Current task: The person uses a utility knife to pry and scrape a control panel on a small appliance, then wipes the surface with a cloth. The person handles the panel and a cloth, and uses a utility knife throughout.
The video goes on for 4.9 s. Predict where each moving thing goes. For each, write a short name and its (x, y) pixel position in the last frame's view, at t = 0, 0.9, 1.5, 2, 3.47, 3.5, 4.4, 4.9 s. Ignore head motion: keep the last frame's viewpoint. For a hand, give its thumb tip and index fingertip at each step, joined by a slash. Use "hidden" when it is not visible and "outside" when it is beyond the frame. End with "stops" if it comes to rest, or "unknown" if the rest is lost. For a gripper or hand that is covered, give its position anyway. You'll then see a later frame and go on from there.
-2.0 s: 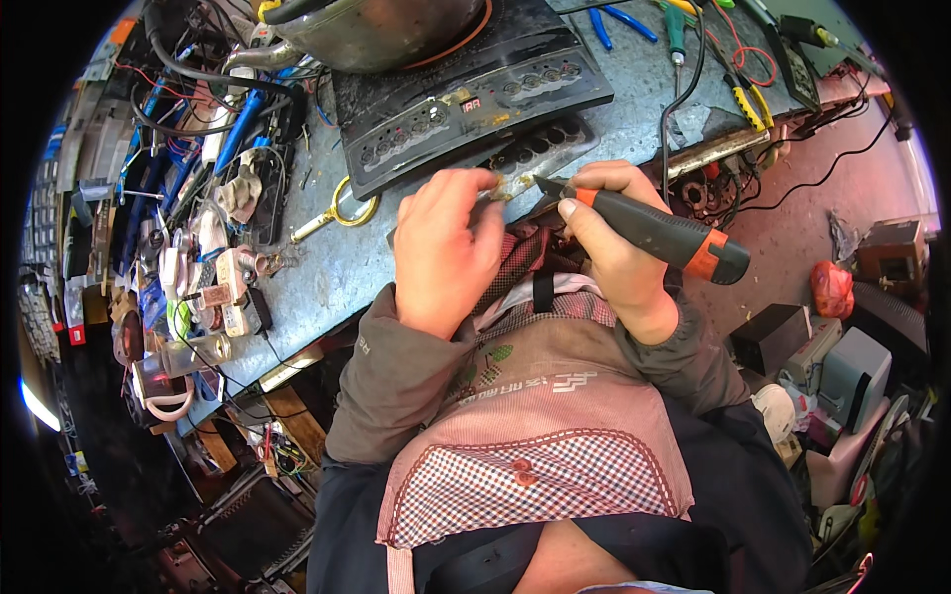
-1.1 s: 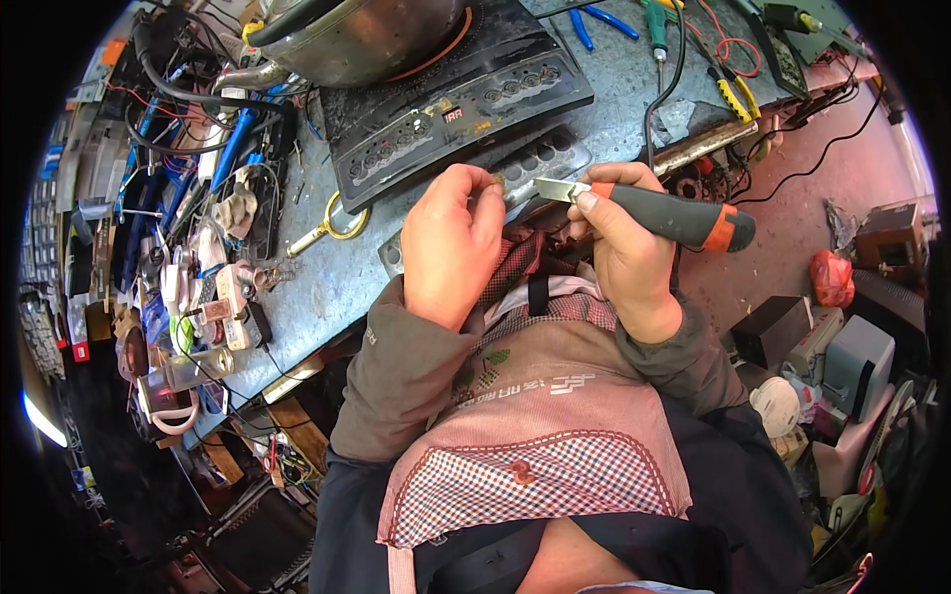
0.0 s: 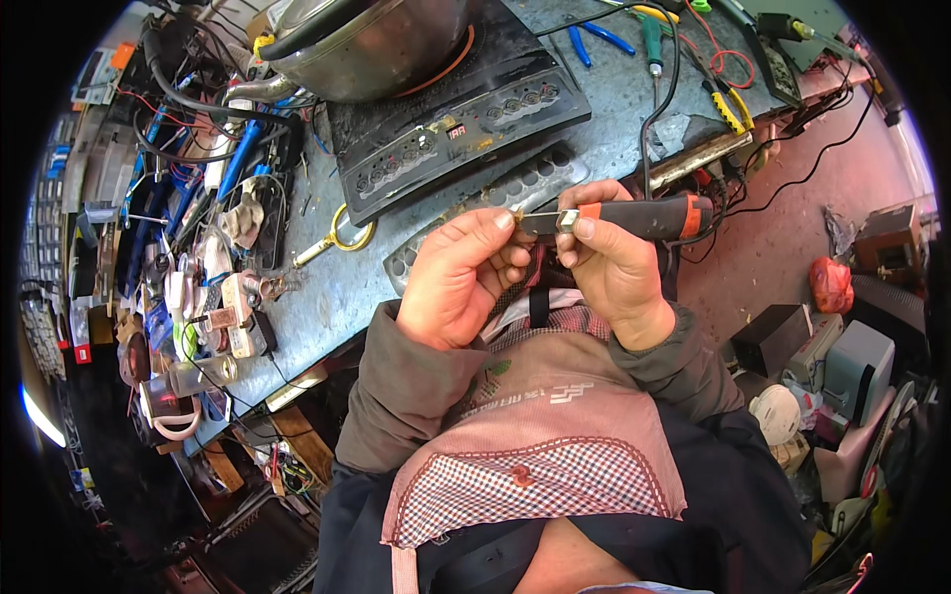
orange and black utility knife: (627, 220) (642, 217) (617, 129) (605, 111) stops
small yellow-brown lump of glue: (516, 215) (499, 219) (488, 225) (572, 209) (674, 266) (682, 264) hidden hidden
left hand: (496, 215)/(514, 220) (490, 228)/(481, 224) (477, 237)/(468, 211) (550, 214)/(550, 177) (594, 242)/(597, 212) (589, 241)/(592, 213) (381, 235)/(386, 227) (292, 257)/(286, 239)
right hand: (583, 221)/(579, 193) (598, 211)/(597, 185) (625, 95)/(612, 79) (604, 214)/(588, 188) (682, 257)/(674, 242) (692, 258)/(684, 246) (765, 339)/(759, 335) (731, 314)/(728, 313)

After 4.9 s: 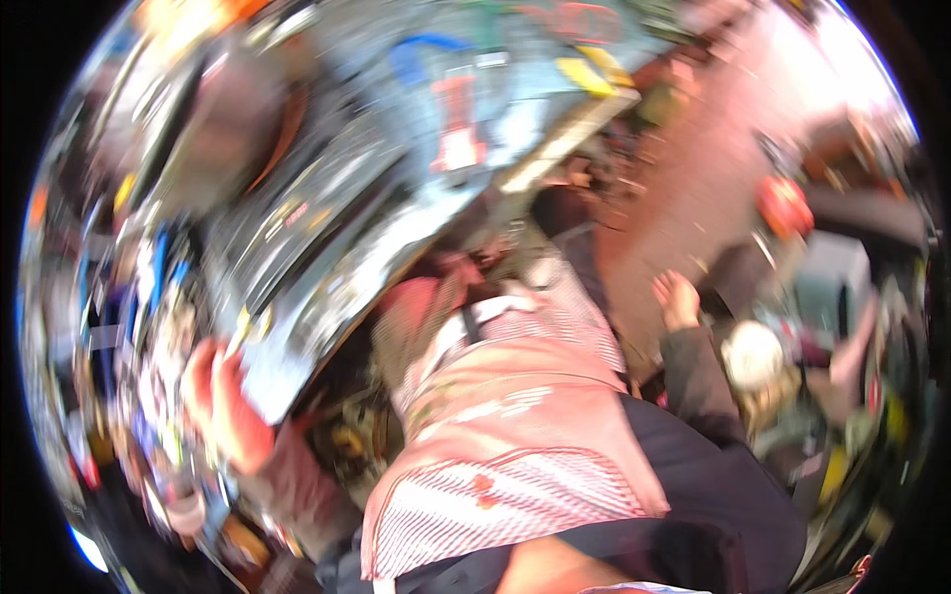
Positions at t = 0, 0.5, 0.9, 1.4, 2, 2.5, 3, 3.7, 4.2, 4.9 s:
orange and black utility knife: (456, 125) (456, 125) (456, 125) (458, 91) (451, 139) (482, 181) (449, 256) (434, 352) (384, 399) (383, 388)
dark control panel strip with round buttons: (357, 275) (357, 275) (344, 288) (349, 307) (342, 318) (348, 322) (343, 319) (357, 291) stops
left hand: (215, 363)/(207, 348) (283, 368)/(262, 360) (335, 360)/(310, 345) (318, 368)/(307, 352) (329, 344)/(308, 339) (318, 348)/(308, 333) (338, 356)/(313, 338) (350, 357)/(325, 339) (347, 364)/(333, 351) (348, 366)/(335, 351)
right hand: (670, 270)/(667, 269) (563, 154)/(552, 132) (445, 208)/(409, 153) (480, 117)/(450, 87) (445, 127)/(417, 68) (400, 216)/(392, 191) (355, 298)/(352, 273) (367, 336)/(342, 321) (357, 373)/(332, 358) (355, 363)/(329, 342)

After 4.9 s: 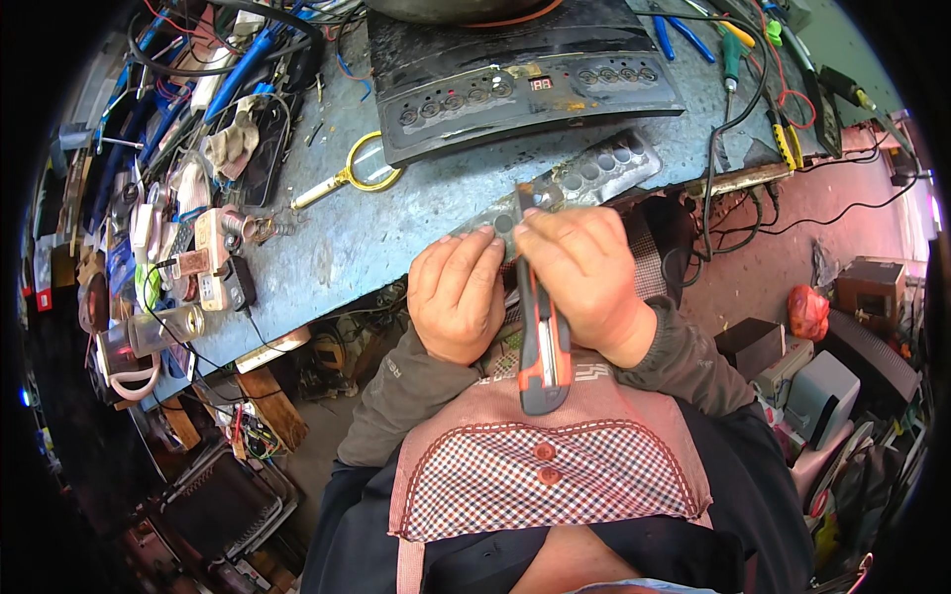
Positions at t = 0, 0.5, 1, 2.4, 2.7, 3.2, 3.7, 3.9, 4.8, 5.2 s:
orange and black utility knife: (539, 309) (542, 301) (548, 296) (579, 277) (594, 263) (577, 276) (604, 252) (645, 249) (624, 247) (640, 272)
small brown glue scrap: hidden hidden (537, 174) hidden (568, 156) (548, 168) (575, 150) (576, 150) (581, 141) (581, 137)
right hand: (533, 267)/(525, 229) (537, 261)/(531, 224) (542, 254)/(536, 218) (568, 231)/(567, 203) (581, 214)/(581, 183) (564, 234)/(560, 199) (591, 209)/(589, 179) (615, 187)/(618, 166) (599, 199)/(595, 176) (603, 204)/(605, 187)

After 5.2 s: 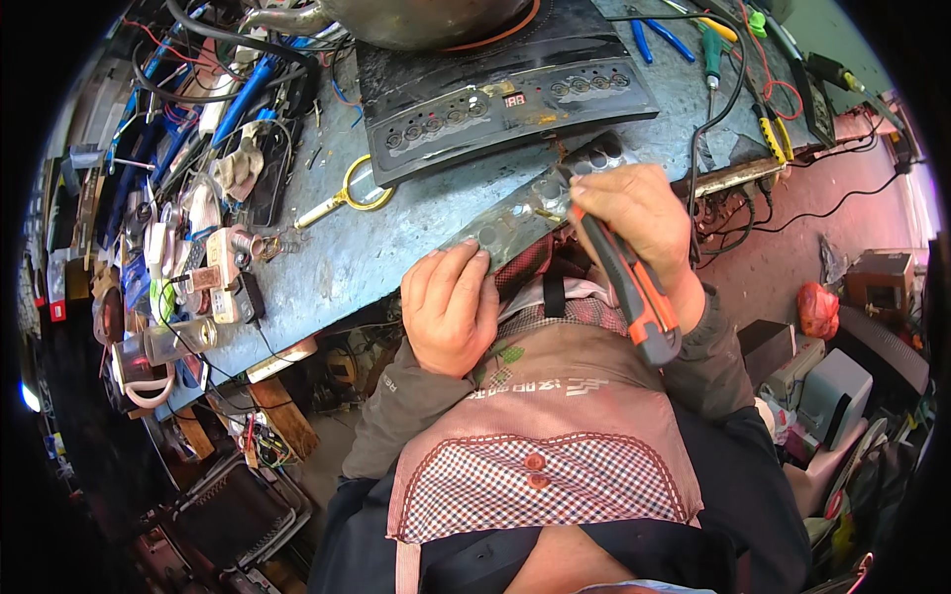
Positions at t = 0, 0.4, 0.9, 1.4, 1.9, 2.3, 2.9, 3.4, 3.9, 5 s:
orange and black utility knife: (623, 276) (536, 326) (537, 327) (541, 332) (550, 328) (581, 311) (606, 316) (681, 266) (704, 238) (659, 112)
dark control panel strip with round buttons: (523, 211) (523, 207) (522, 207) (523, 206) (524, 204) (524, 205) (523, 208) (515, 204) (504, 196) (500, 229)
left hand: (482, 280)/(483, 254) (483, 279)/(482, 253) (484, 280)/(484, 253) (482, 279)/(484, 253) (482, 279)/(484, 253) (482, 280)/(484, 254) (483, 281)/(483, 254) (469, 270)/(472, 251) (440, 251)/(447, 238) (458, 264)/(466, 240)
right hand: (583, 212)/(581, 195) (514, 286)/(494, 260) (517, 291)/(499, 260) (520, 294)/(503, 264) (529, 288)/(511, 259) (554, 264)/(540, 230) (587, 262)/(582, 234) (611, 229)/(631, 205) (635, 208)/(644, 188) (689, 93)/(674, 64)

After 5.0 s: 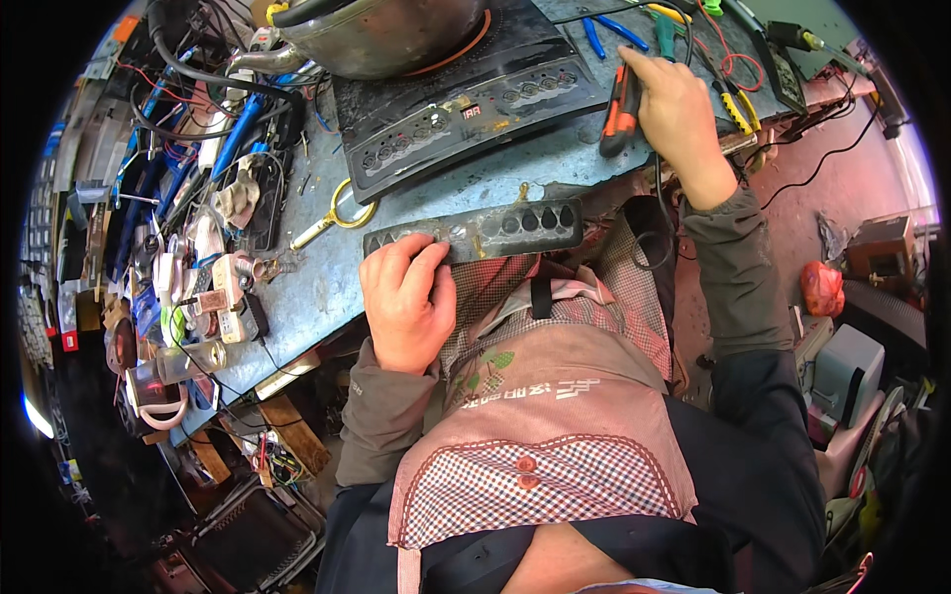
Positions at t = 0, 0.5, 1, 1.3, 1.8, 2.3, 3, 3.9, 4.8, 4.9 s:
dark control panel strip with round buttons: (475, 235) (473, 237) (452, 265) (453, 275) (454, 274) (451, 273) (457, 275) (455, 272) (450, 257) (446, 256)
left hand: (441, 271)/(444, 248) (453, 299)/(451, 278) (496, 287)/(509, 278) (490, 300)/(503, 286) (494, 298)/(504, 286) (493, 302)/(506, 295) (495, 307)/(514, 287) (492, 308)/(506, 268) (477, 304)/(506, 262) (467, 307)/(499, 268)
right hand: (646, 83)/(627, 57) (587, 219)/(586, 203) (549, 252)/(534, 235) (517, 261)/(500, 258) (503, 265)/(496, 262) (533, 241)/(532, 229) (544, 195)/(539, 189) (553, 228)/(545, 213) (669, 230)/(649, 221) (679, 225)/(658, 221)

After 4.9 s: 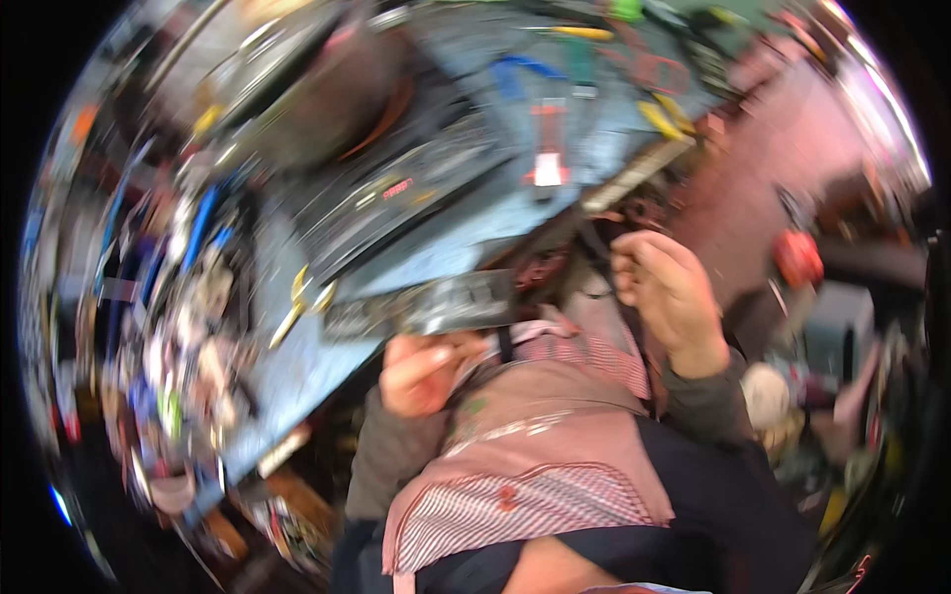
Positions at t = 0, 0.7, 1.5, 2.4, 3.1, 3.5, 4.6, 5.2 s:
dark control panel strip with round buttons: (421, 307) (386, 299) (418, 300) (413, 286) stops
beige cloth rag: (222, 283) (222, 283) (222, 283) (222, 283) (236, 258) (319, 264) (190, 325) (190, 325)
left hand: (444, 354)/(472, 313) (414, 334)/(446, 298) (480, 332)/(505, 298) (478, 360)/(490, 308) (212, 273)/(216, 282) (236, 303)/(227, 306) (208, 464)/(209, 473) (125, 498)/(131, 500)
right hand: (641, 249)/(620, 248) (854, 290)/(866, 290) (681, 317)/(688, 309) (623, 264)/(612, 231) (615, 223)/(599, 203) (440, 238)/(406, 187) (589, 167)/(577, 167) (539, 193)/(532, 197)

